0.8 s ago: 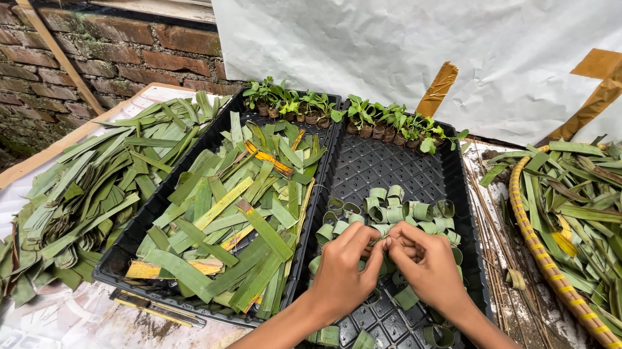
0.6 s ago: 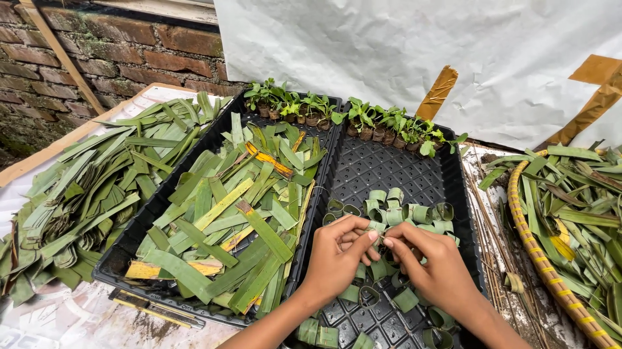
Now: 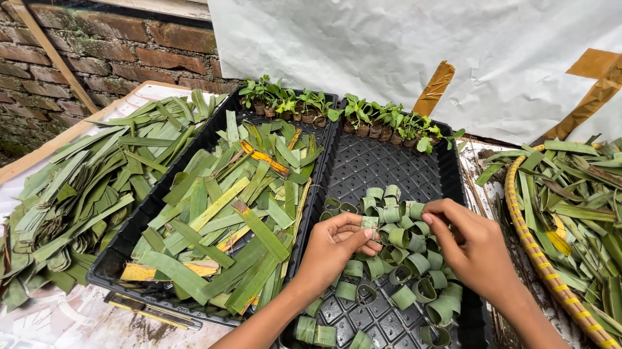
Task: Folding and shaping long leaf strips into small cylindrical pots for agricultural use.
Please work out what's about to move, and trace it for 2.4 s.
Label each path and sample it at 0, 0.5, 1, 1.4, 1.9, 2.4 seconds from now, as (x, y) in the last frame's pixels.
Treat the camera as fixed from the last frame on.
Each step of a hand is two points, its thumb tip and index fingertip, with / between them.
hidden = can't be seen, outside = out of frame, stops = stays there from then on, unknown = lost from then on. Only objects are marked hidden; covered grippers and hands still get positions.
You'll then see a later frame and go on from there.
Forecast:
small rolled green leaf pot: (369, 224) (398, 248) (383, 248) hidden hidden hidden
left hand: (372, 232)/(370, 229) (394, 253)/(393, 235) (380, 251)/(380, 233) (405, 242)/(433, 212) (478, 287)/(495, 282) (478, 275)/(498, 243)
right hand: (426, 221)/(420, 218) (442, 272)/(432, 228) (416, 270)/(403, 268) (501, 295)/(502, 296) (493, 294)/(504, 304) (500, 292)/(505, 302)

